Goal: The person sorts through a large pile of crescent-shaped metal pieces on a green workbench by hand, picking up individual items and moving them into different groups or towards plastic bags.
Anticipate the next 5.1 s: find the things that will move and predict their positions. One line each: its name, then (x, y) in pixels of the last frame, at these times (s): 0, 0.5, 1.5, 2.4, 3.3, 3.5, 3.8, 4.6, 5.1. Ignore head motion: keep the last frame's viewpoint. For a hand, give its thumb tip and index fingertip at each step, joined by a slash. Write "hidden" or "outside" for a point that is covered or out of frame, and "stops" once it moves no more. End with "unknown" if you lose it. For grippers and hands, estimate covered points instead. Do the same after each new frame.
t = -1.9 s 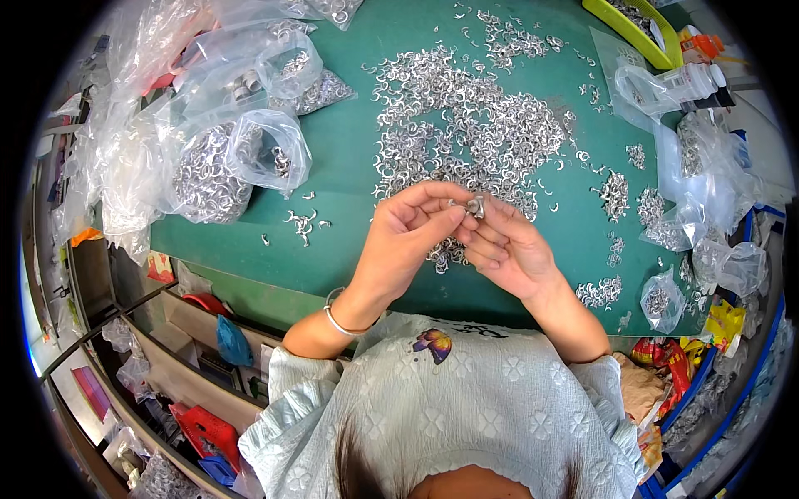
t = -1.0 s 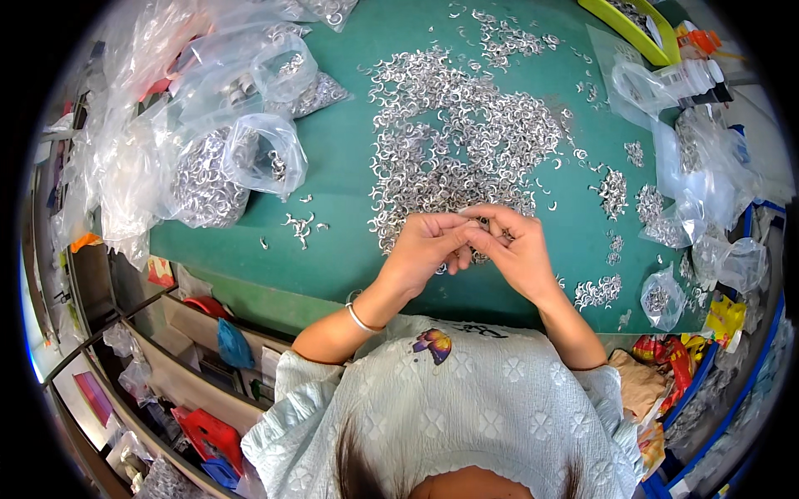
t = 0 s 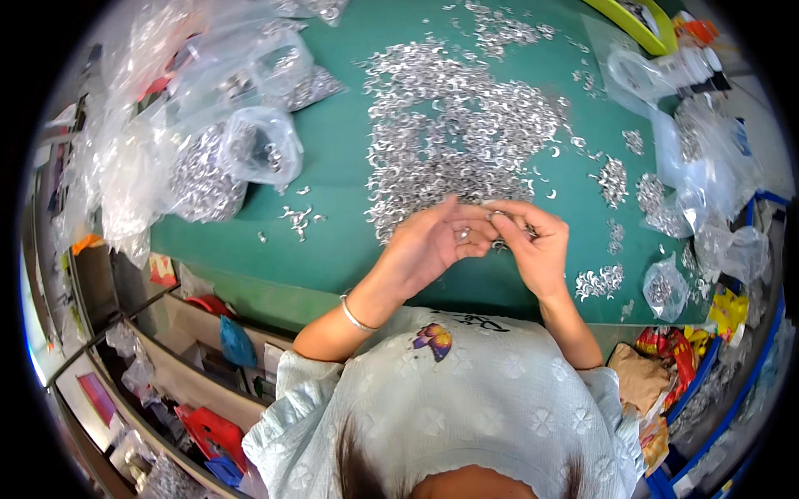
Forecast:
silver crescent metal piece: (463, 233) (420, 236) (510, 47) hidden hidden hidden hidden hidden hidden
small bunch of silver crescent pieces: (529, 231) hidden hidden (588, 207) hidden hidden hidden hidden hidden
left hand: (450, 200)/(489, 210) (421, 237)/(438, 214) (509, 41)/(509, 26) (490, 245)/(502, 233) (472, 174)/(486, 141) (438, 196)/(453, 171) (441, 168)/(447, 147) (410, 167)/(425, 150) (414, 180)/(415, 167)
right hand: (493, 216)/(490, 199) (484, 220)/(469, 211) (539, 196)/(527, 188) (596, 190)/(590, 192) (498, 157)/(506, 121) (484, 220)/(479, 180) (510, 194)/(505, 164) (513, 185)/(512, 167) (453, 188)/(452, 175)

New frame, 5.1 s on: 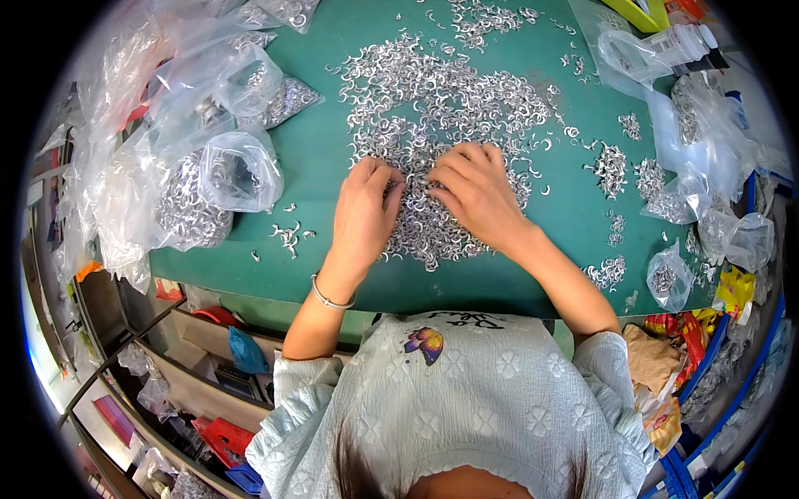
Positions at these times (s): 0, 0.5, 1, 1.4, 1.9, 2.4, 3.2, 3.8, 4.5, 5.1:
silver crescent metal piece: hidden hidden (481, 176) (473, 187) (461, 202) (449, 219) (447, 234) (458, 229) (471, 225) (474, 231)
silver crescent metal piece: hidden hidden hidden hidden hidden (430, 209) (430, 231) (438, 226) (446, 222) (446, 220)
left hand: (399, 188)/(398, 175) (414, 202)/(418, 186) (420, 172)/(425, 153) (419, 166)/(416, 157) (397, 164)/(404, 161) (431, 213)/(444, 189) (437, 239)/(447, 210) (411, 203)/(417, 187) (439, 225)/(451, 208) (444, 231)/(455, 207)
right hand: (439, 193)/(436, 180) (434, 195)/(433, 185) (478, 182)/(476, 172) (482, 169)/(467, 158) (441, 173)/(442, 166) (458, 221)/(457, 213) (456, 243)/(460, 221) (494, 201)/(474, 184) (482, 227)/(459, 201) (486, 224)/(463, 214)

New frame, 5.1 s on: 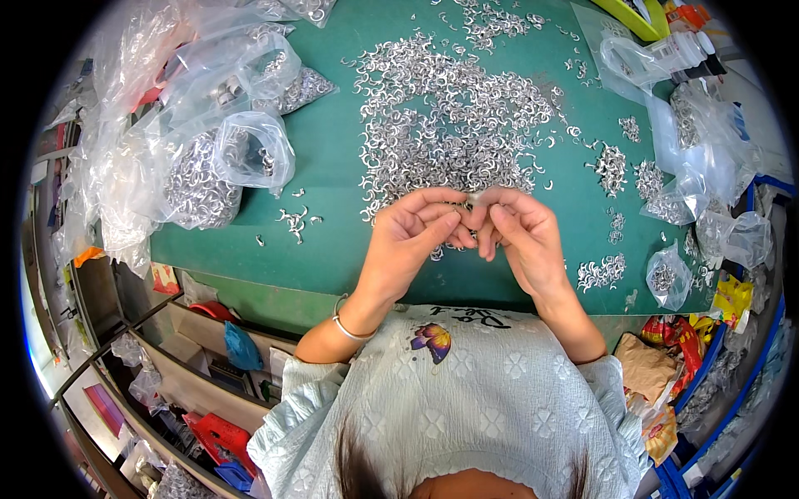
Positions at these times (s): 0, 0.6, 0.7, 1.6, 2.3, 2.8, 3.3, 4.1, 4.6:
silver crescent metal piece: (482, 217) (485, 223) (485, 233) (479, 233) (496, 206) (505, 191) hidden hidden hidden
silver crescent metal piece: (456, 206) (457, 222) (453, 220) (445, 231) (462, 221) hidden hidden hidden hidden
left hand: (453, 216)/(464, 194) (480, 230)/(492, 213) (477, 229)/(486, 213) (472, 238)/(477, 221) (444, 207)/(467, 189) (459, 211)/(470, 187) (436, 166)/(438, 156) (420, 185)/(419, 176) (420, 122)/(417, 108)
right hand: (494, 210)/(472, 200) (492, 226)/(467, 202) (490, 232)/(475, 199) (482, 245)/(482, 225) (489, 223)/(491, 202) (504, 191)/(500, 188) (554, 168)/(545, 164) (442, 161)/(444, 150) (502, 147)/(493, 149)

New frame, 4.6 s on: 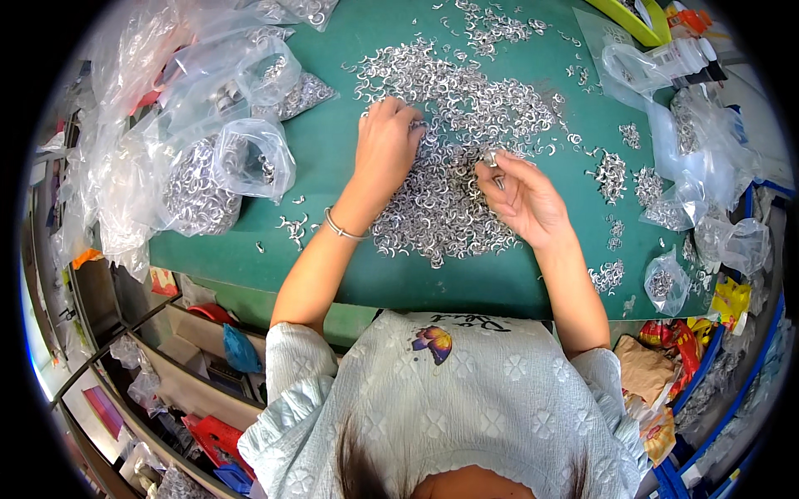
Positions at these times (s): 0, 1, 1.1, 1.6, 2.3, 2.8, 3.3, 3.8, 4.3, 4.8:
small bunch of silver crescent pieces: (499, 182) (490, 208) (491, 207) hidden hidden hidden hidden hidden hidden (548, 214)
left hand: (420, 129)/(417, 115) (417, 131)/(415, 122) (417, 132)/(415, 124) (445, 189)/(446, 182) (408, 214)/(423, 187) (365, 143)/(362, 134) (306, 226)/(303, 215) (383, 212)/(380, 202) (346, 226)/(341, 223) (308, 219)/(296, 213)
right hand: (503, 157)/(494, 158) (489, 193)/(468, 185) (490, 191)/(471, 183) (457, 183)/(453, 175) (505, 177)/(485, 175) (509, 182)/(491, 183) (536, 182)/(510, 189) (516, 194)/(496, 207) (529, 189)/(506, 199) (565, 193)/(553, 184)

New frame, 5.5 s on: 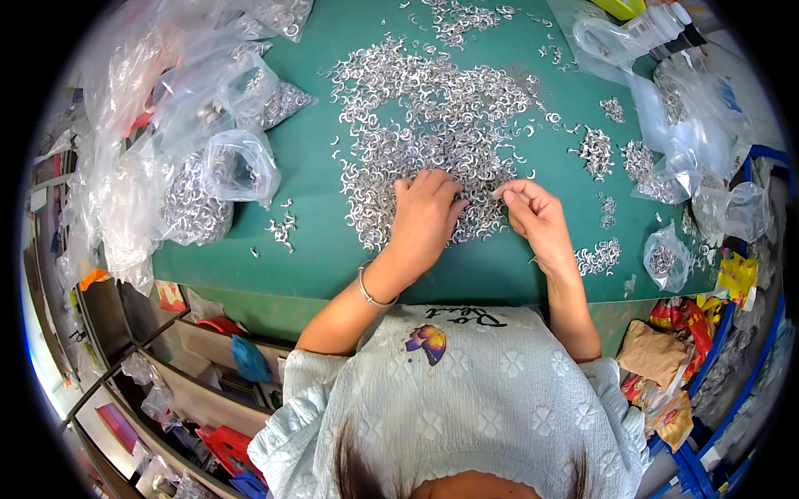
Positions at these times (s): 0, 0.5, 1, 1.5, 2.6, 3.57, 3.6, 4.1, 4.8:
left hand: (463, 203)/(460, 191) (463, 193)/(470, 198) (324, 219)/(318, 216) (401, 173)/(405, 145) (497, 168)/(506, 157) (502, 202)/(512, 185) (503, 203)/(513, 185) (506, 206)/(517, 194) (474, 175)/(483, 170)
right hand: (504, 192)/(493, 195) (470, 208)/(463, 184) (506, 186)/(502, 168) (457, 220)/(450, 187) (514, 180)/(518, 171) (536, 206)/(508, 207) (537, 208)/(508, 209) (526, 205)/(521, 220) (533, 145)/(526, 148)

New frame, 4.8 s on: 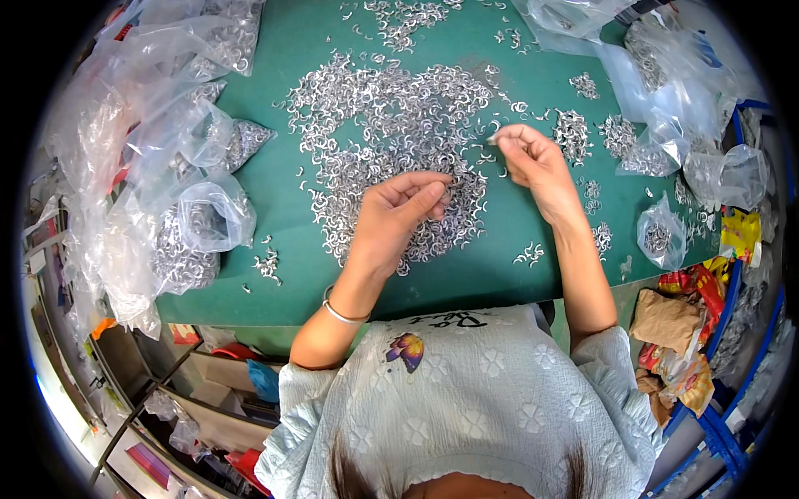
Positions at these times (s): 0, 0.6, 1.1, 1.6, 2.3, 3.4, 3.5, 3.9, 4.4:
small bunch of silver crescent pieces: hidden hidden (495, 215) (500, 229) (493, 227) (485, 210) (499, 202) (544, 189) (572, 135)
silver crescent metal piece: (463, 205) (453, 200) (462, 227) (463, 233) (455, 226) hidden hidden hidden hidden
left hand: (436, 186)/(447, 178) (445, 206)/(449, 181) (454, 236)/(461, 207) (456, 246)/(463, 220) (452, 237)/(454, 217) outside outside (422, 149)/(428, 130) (393, 200)/(399, 177)
right hand: (498, 141)/(492, 144) (477, 179)/(469, 181) (466, 221)/(467, 218) (467, 241)/(470, 226) (465, 235)/(464, 216) (475, 186)/(463, 185) (495, 174)/(479, 174) (555, 172)/(538, 165) (582, 130)/(578, 119)

